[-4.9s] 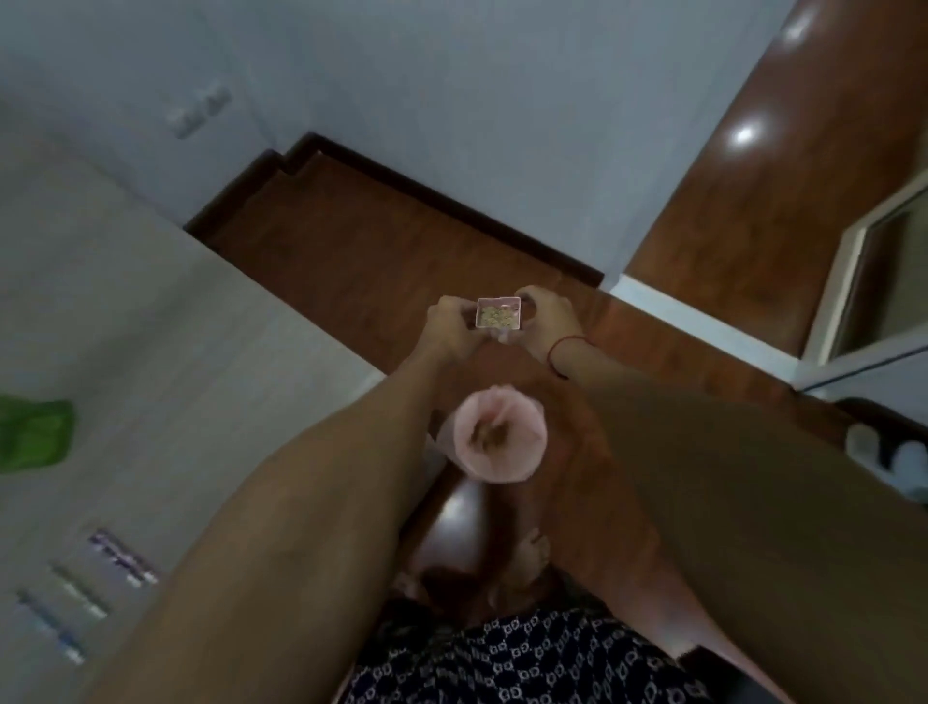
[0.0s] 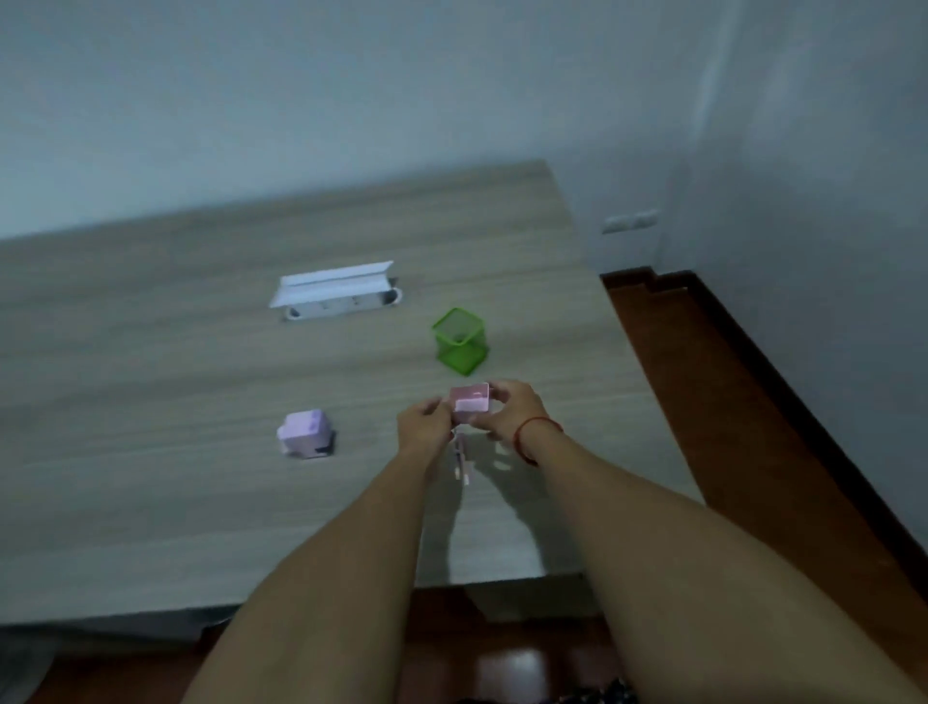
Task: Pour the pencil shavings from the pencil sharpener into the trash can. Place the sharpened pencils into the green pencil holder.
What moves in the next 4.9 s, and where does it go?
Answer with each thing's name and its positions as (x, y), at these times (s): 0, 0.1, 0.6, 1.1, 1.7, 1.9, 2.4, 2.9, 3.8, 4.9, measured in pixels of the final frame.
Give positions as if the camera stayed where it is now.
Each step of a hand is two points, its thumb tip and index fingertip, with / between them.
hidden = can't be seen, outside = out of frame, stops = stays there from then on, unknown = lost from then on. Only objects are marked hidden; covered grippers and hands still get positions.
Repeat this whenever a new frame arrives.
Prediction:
clear pink shavings drawer: (470, 401) (421, 412) (347, 442) (347, 439) (333, 438) (325, 440) (319, 445) hidden hidden hidden
light blue pencil: hidden (409, 455) (409, 455) (409, 455) (409, 455) (409, 455) (409, 455) (409, 455) (384, 395) (451, 333)
green pencil: hidden (431, 449) (431, 449) (431, 449) (431, 449) (431, 449) (431, 449) (431, 449) (434, 395) hidden
left hand: (454, 406)/(461, 407) (402, 418)/(410, 417) (306, 445)/(317, 458) (316, 417)/(289, 419) (297, 416)/(282, 422) (297, 418)/(283, 425) (296, 415)/(278, 421) (334, 398)/(298, 382) (382, 382)/(374, 396) (424, 351)/(420, 358)
right hand: (470, 412)/(475, 393) (421, 419)/(428, 401) (358, 444)/(361, 427) (354, 437)/(356, 426) (335, 437)/(341, 422) (318, 438)/(331, 427) (315, 441)/(313, 442) (387, 422)/(405, 429) (410, 389)/(430, 395) (458, 355)/(474, 357)

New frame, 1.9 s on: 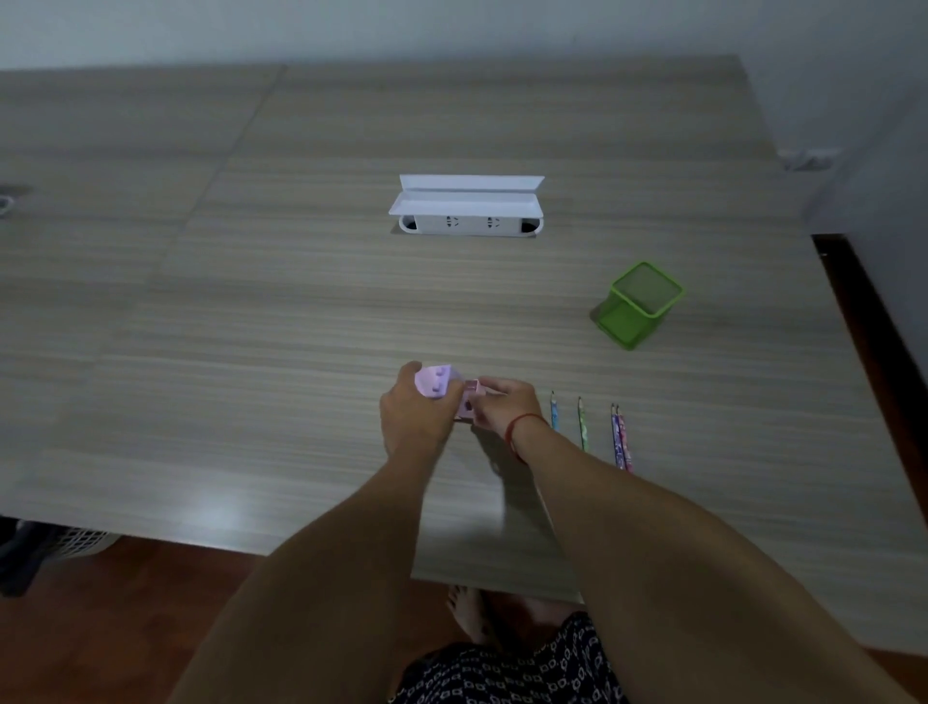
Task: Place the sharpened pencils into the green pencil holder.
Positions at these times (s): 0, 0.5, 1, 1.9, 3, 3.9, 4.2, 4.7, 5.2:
light blue pencil: (552, 411) (552, 411) (552, 411) (536, 355) (634, 294) stops
green pencil: (581, 424) (581, 424) (581, 424) (598, 368) hidden hidden hidden hidden hidden
purple patterned pencil: (615, 437) (615, 437) (615, 437) (615, 437) (615, 437) (585, 456) (577, 437) (624, 241) (622, 264)
pink patterned pencil: (624, 440) (624, 440) (624, 440) (624, 440) (624, 440) (635, 465) (653, 435) (703, 250) (662, 275)
left hand: (457, 379)/(435, 381) (456, 375)/(427, 373) (506, 364)/(460, 333) (549, 346)/(533, 359) (616, 320)/(603, 326) (605, 457)/(575, 445) (596, 434)/(574, 439) (632, 227)/(627, 240) (638, 262)/(624, 268)
right hand: (465, 399)/(472, 384) (459, 400)/(452, 398) (554, 398)/(568, 409) (590, 364)/(605, 373) (664, 335)/(675, 337) (639, 483)/(643, 472) (640, 442)/(653, 456) (687, 253)/(687, 268) (651, 272)/(660, 281)

